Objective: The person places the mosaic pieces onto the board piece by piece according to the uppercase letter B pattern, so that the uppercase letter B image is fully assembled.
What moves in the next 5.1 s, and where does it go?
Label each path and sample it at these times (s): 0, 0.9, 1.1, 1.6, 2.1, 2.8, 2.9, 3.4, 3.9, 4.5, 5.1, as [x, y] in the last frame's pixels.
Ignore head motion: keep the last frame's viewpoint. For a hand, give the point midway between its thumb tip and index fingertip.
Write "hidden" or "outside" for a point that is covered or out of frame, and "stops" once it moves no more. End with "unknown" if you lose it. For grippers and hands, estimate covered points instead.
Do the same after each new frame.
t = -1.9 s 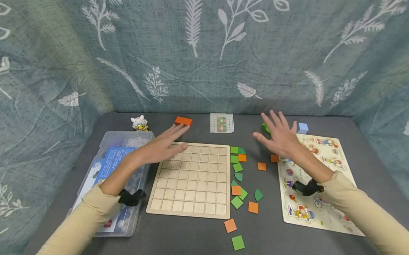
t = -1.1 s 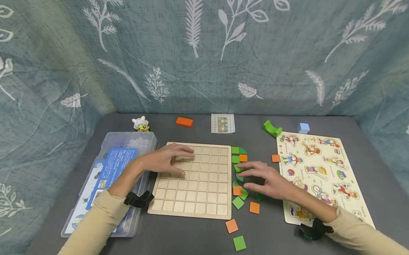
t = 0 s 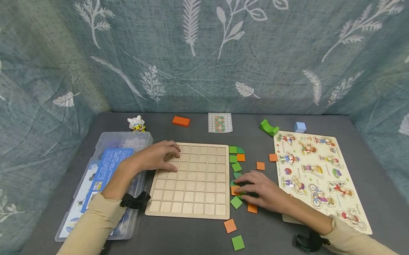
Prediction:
orange square tile: [235, 191] [235, 189] [231, 181] [200, 167] [185, 159] stops
right hand: [228, 193] [228, 192] [224, 184] [195, 170] [179, 161] [181, 161] [187, 162] [244, 189] [252, 192] [250, 195] [250, 196]

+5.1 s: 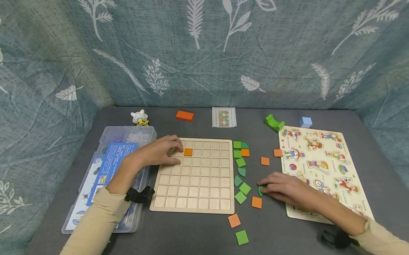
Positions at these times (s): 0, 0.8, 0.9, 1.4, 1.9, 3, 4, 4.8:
dark green quarter-circle tile: [261, 190] [213, 157] [208, 154] stops
orange square tile: [278, 153] [278, 153] [278, 153] [278, 153] [278, 153] [278, 153] [277, 153] [240, 159]
right hand: [254, 192] [207, 159] [201, 156] [198, 155] [196, 155] [226, 157] [269, 155] [233, 161]

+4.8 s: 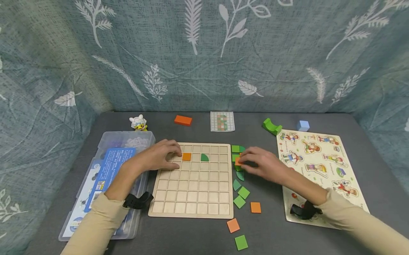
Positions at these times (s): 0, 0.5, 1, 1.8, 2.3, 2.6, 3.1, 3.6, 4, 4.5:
orange square tile: [238, 162] [207, 168] [203, 166] stops
light green square tile: [235, 149] [235, 149] [235, 149] [235, 149] [235, 149] [234, 149] [235, 147] [205, 152] [196, 157] [195, 157]
right hand: [231, 164] [201, 170] [197, 168] [235, 156] [229, 151] [226, 150] [226, 149] [199, 154] [188, 159] [192, 161]

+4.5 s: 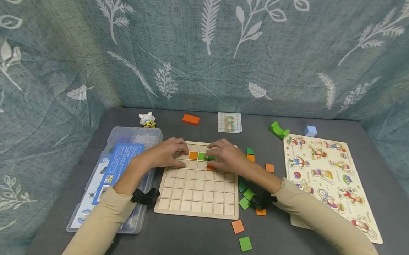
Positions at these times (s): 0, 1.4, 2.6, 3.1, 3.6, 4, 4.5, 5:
dark green quarter-circle tile: hidden [246, 177] [217, 172] [210, 175] stops
right hand: [200, 160] [237, 178] [208, 171] [202, 176] [201, 177] [201, 176] [227, 164] [254, 162]

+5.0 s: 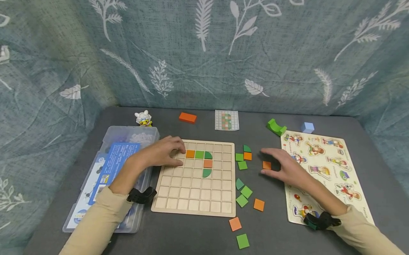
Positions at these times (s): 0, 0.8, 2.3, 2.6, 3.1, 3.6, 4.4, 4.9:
orange square tile: [267, 165] [266, 165] [186, 172] stops
right hand: [252, 160] [257, 167] [179, 173] [180, 174] [219, 168] [241, 180] [241, 195] [243, 194]

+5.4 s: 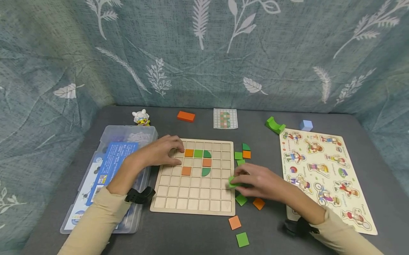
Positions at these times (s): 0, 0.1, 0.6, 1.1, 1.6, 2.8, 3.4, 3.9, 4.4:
light green square tile: [231, 183] [217, 178] [188, 162] stops
light green square tile: [241, 162] [241, 162] [241, 162] [241, 162] [241, 162] [241, 162] [241, 167] [242, 164] [231, 160]
right hand: [223, 184] [211, 180] [180, 164] [179, 165] [189, 164] [234, 168] [236, 168] [236, 165] [224, 162]

